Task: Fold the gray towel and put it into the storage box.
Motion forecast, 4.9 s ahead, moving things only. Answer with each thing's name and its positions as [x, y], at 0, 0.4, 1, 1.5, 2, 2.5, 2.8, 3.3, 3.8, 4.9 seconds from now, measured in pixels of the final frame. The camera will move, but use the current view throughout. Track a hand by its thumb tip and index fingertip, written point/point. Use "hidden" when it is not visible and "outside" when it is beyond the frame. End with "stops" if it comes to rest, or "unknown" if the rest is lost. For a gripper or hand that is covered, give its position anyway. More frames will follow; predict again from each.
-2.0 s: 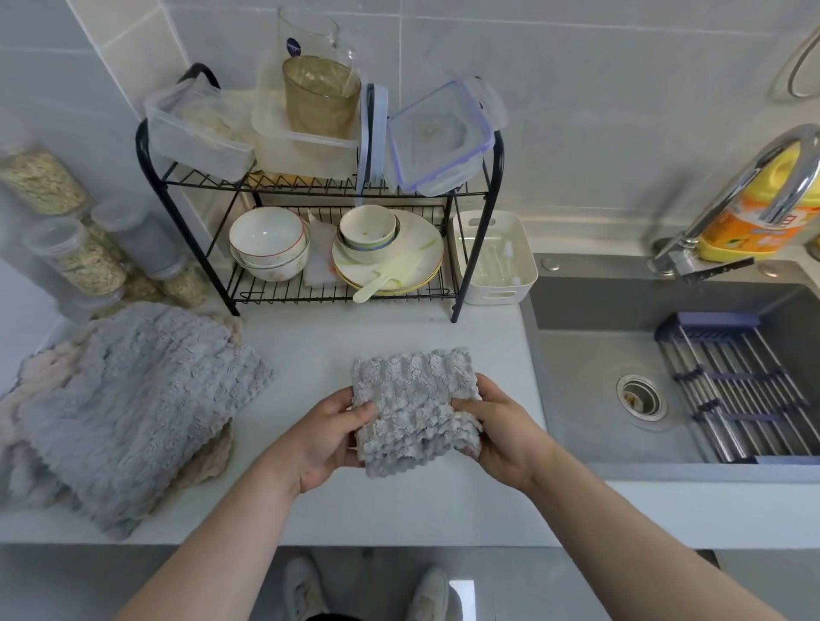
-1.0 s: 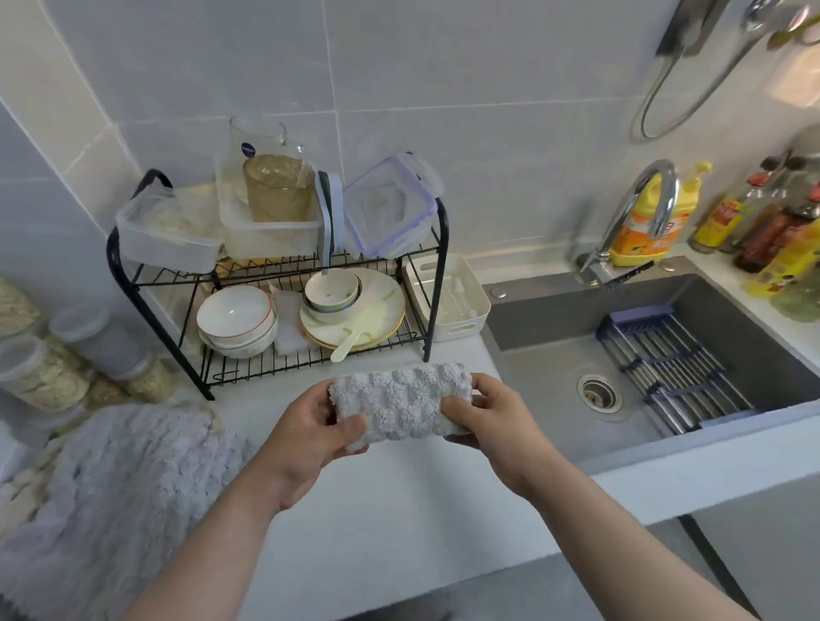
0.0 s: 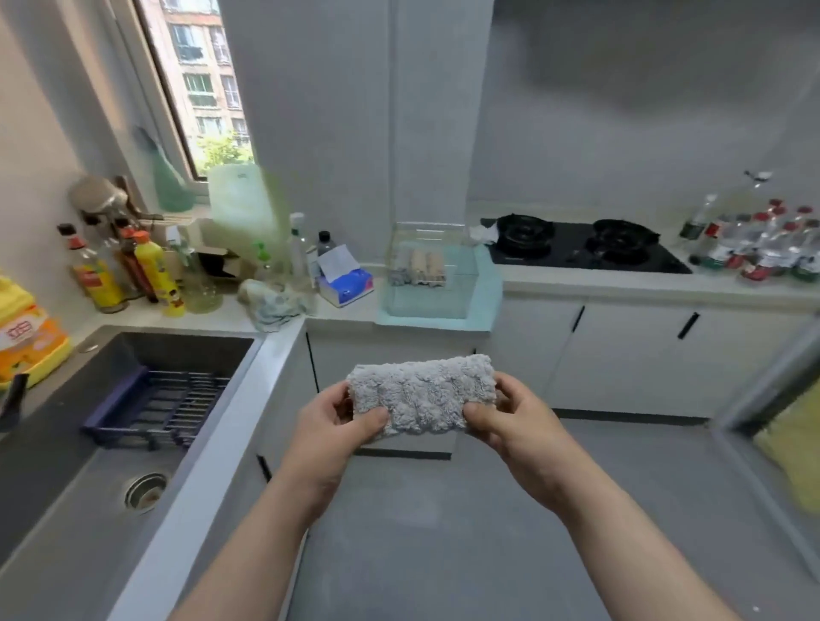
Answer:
gray textured towel: [422, 394] [469, 281] [457, 216] [447, 241] [445, 253] [442, 269] [443, 262] [447, 263] [447, 262] [459, 226]
left hand: [388, 417]/[386, 383] [448, 290]/[446, 276] [455, 228]/[447, 219] [399, 240]/[397, 244] [396, 244]/[399, 241] [397, 244]/[396, 242] [398, 242]/[400, 240] [398, 239]/[403, 239] [398, 238]/[404, 239] [399, 210]/[401, 214]
right hand: [463, 411]/[461, 379] [495, 292]/[496, 283] [469, 207]/[457, 215] [455, 230]/[456, 231] [452, 245]/[452, 244] [450, 262]/[447, 262] [448, 256]/[443, 265] [451, 253]/[450, 261] [447, 251]/[449, 261] [463, 205]/[459, 202]

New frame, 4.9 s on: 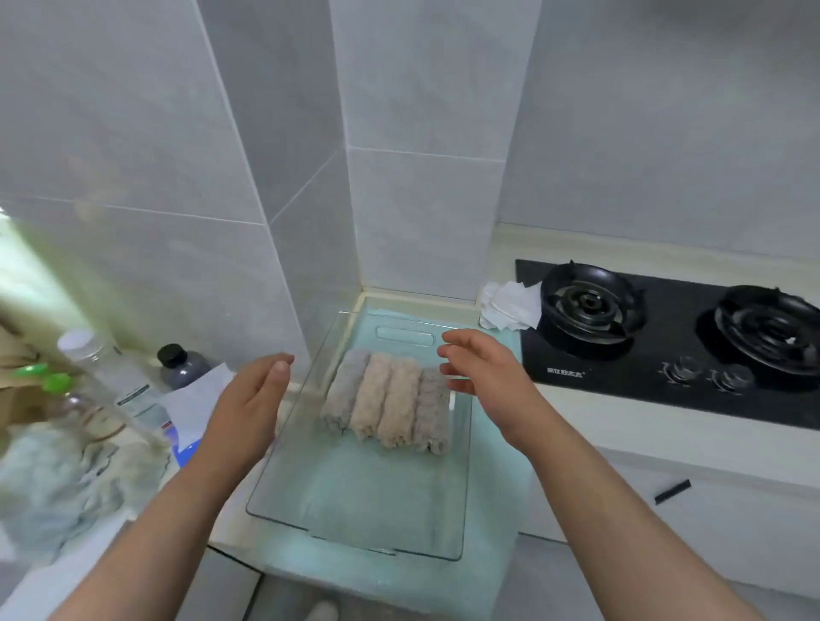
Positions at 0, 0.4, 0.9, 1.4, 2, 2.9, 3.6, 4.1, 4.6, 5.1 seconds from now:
left hand: [285, 359]/[300, 355] outside unknown
right hand: [450, 349]/[441, 337] [374, 477]/[354, 463] unknown

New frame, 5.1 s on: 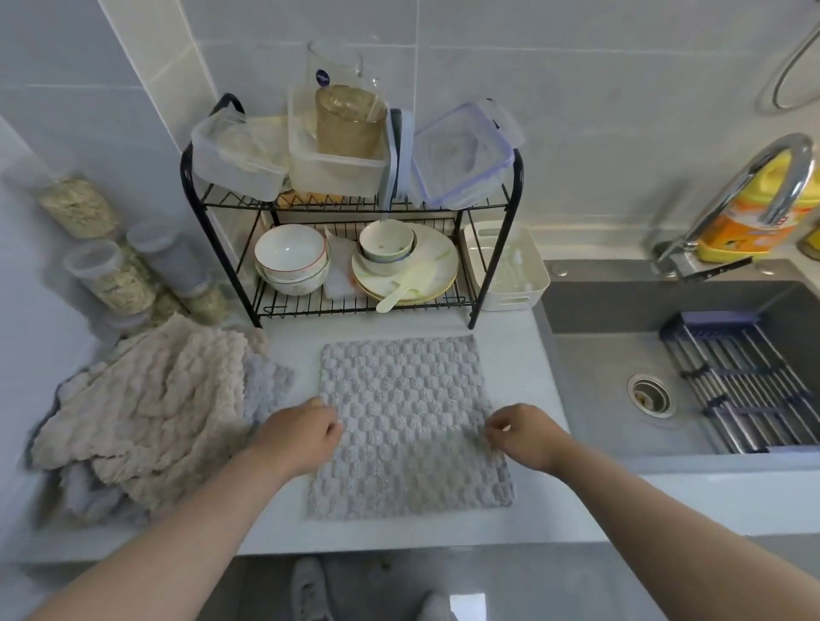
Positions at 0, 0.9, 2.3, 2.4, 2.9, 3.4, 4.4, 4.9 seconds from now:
gray textured towel: [407, 425] [407, 417] [471, 426] [470, 424] [431, 419] [410, 429] [398, 426] [393, 436]
left hand: [343, 419]/[323, 440] [326, 367]/[322, 363] [412, 457]/[390, 389] [413, 457]/[392, 386] [300, 438]/[282, 406] [304, 441]/[282, 397] stops
right hand: [493, 433]/[499, 445] [484, 352]/[483, 352] [555, 419]/[551, 412] [551, 408]/[553, 404] [468, 389]/[464, 361] [393, 427]/[398, 398] [363, 434]/[391, 389] [419, 433]/[432, 429]

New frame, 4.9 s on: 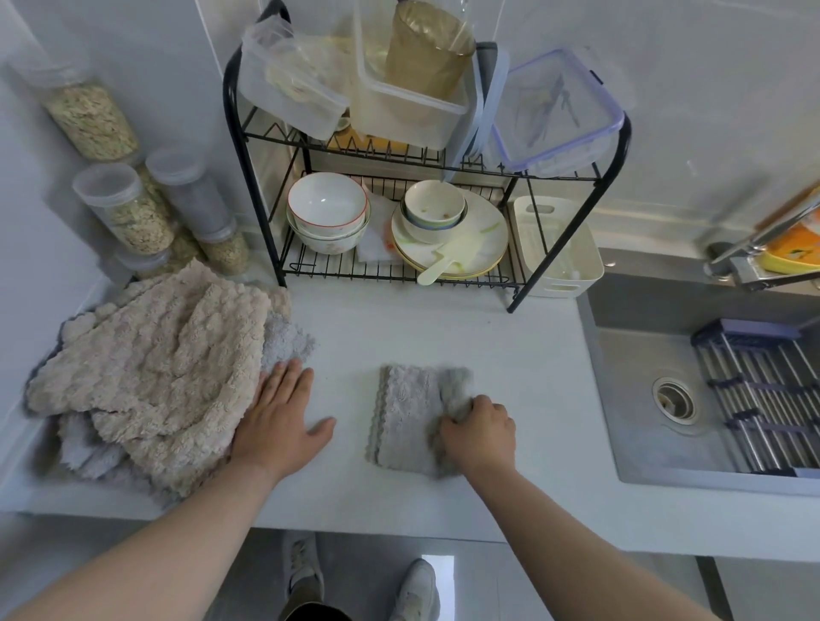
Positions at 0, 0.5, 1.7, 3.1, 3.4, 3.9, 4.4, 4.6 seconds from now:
gray textured towel: [420, 417] [434, 404] [476, 361] hidden hidden outside outside outside
left hand: [330, 416]/[305, 363] [426, 380]/[430, 367] [447, 371]/[451, 318] unknown
right hand: [453, 420]/[466, 417] [496, 389]/[481, 358] [525, 390]/[536, 349] unknown

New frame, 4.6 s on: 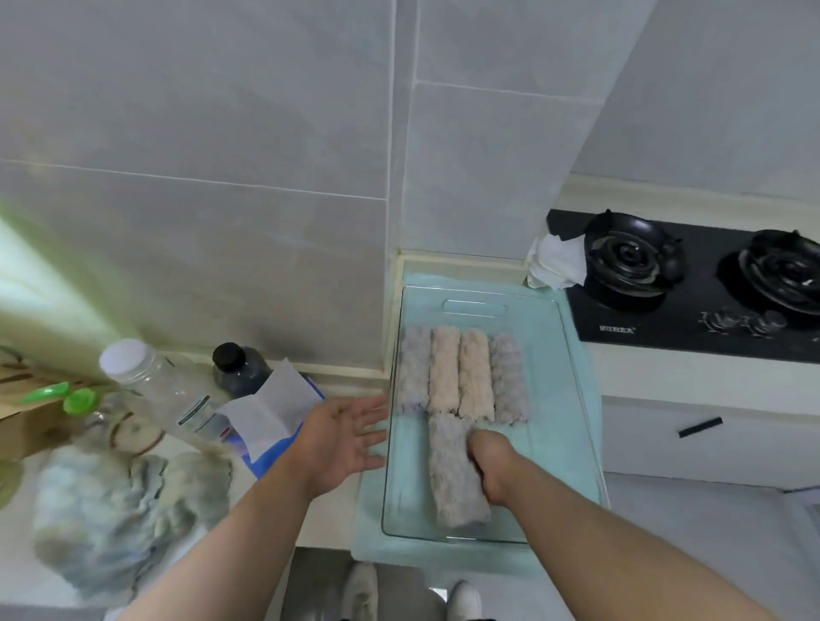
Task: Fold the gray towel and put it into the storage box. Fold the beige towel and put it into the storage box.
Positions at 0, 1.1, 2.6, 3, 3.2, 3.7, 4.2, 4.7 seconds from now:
gray textured towel: [456, 470] [407, 469] [582, 617] hidden hidden hidden hidden hidden
left hand: [356, 403]/[384, 403] [348, 411]/[391, 418] outside/[290, 581] unknown
right hand: [474, 448]/[451, 451] [426, 413]/[392, 443] [604, 435]/[586, 417] unknown

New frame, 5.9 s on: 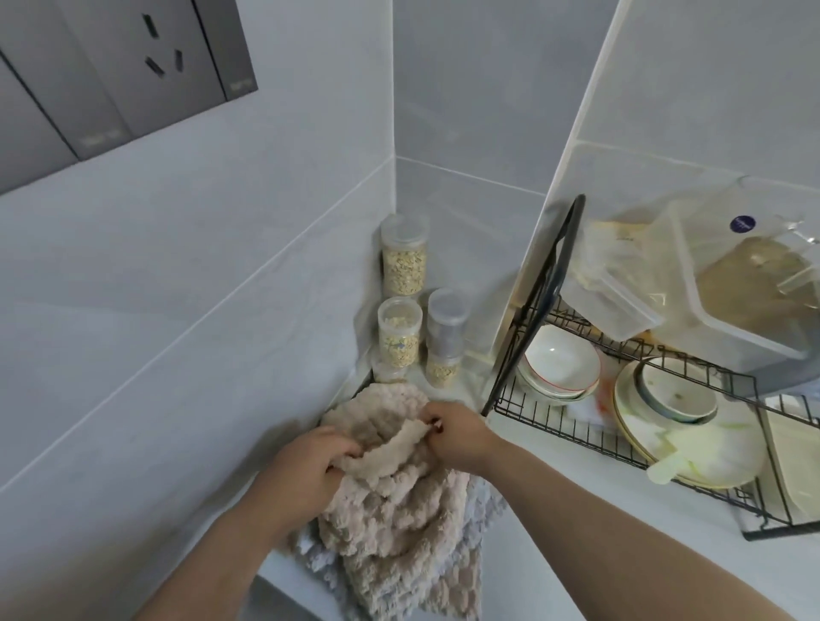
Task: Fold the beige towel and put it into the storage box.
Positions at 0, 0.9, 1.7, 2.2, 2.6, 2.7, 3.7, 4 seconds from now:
beige textured towel: [395, 512] [725, 585] outside outside outside outside outside outside
left hand: [334, 470]/[360, 459] [604, 510]/[635, 520] [563, 575]/[562, 568] [557, 507]/[562, 501] [560, 510]/[567, 506] [559, 504]/[573, 498] outside outside
right hand: [434, 435]/[419, 433] outside outside [754, 591]/[761, 587] [767, 585]/[745, 584] [780, 591]/[757, 584] outside outside

